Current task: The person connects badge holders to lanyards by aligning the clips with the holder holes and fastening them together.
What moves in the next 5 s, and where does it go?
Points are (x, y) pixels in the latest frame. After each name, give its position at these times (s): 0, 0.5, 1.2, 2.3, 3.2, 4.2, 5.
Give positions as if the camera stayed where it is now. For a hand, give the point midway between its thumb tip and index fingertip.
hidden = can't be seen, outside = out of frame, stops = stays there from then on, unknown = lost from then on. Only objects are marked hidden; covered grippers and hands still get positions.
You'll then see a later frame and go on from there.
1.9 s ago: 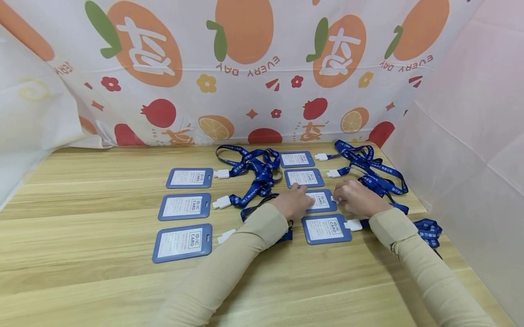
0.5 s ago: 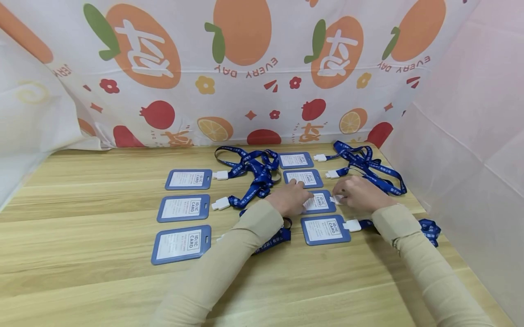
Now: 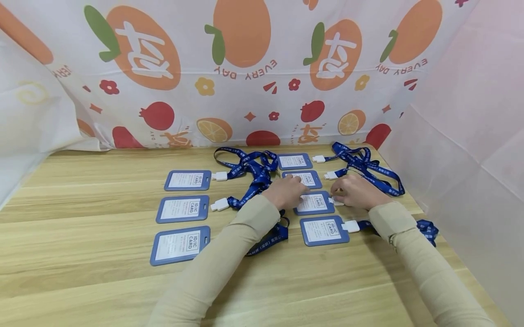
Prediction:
left hand: (293, 197) (292, 188) (288, 185) (282, 180) (284, 177) (284, 183) (282, 187)
right hand: (319, 196) (317, 192) (319, 187) (319, 181) (320, 177) (316, 177) (315, 178)

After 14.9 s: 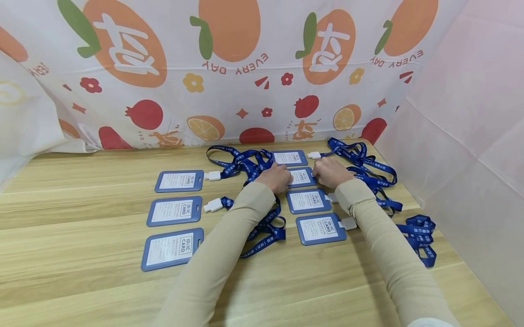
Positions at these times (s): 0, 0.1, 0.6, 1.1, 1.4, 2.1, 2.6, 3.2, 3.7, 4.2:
left hand: (276, 186) (276, 186) (276, 185) (275, 186) (275, 186) (282, 177) (277, 171) (275, 164) stops
right hand: (301, 175) (301, 175) (302, 175) (303, 175) (306, 174) (309, 167) (310, 162) (309, 164) (304, 166) (303, 163)

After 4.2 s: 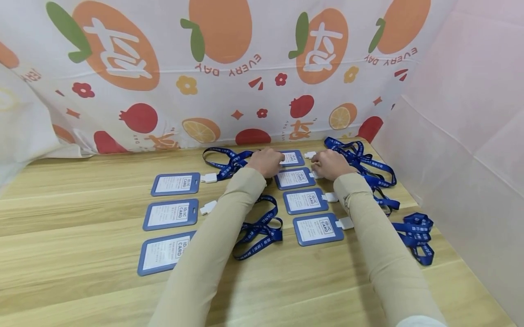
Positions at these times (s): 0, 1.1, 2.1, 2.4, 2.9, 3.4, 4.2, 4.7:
left hand: (270, 163) (264, 163) (260, 167) (261, 167) (263, 171) stops

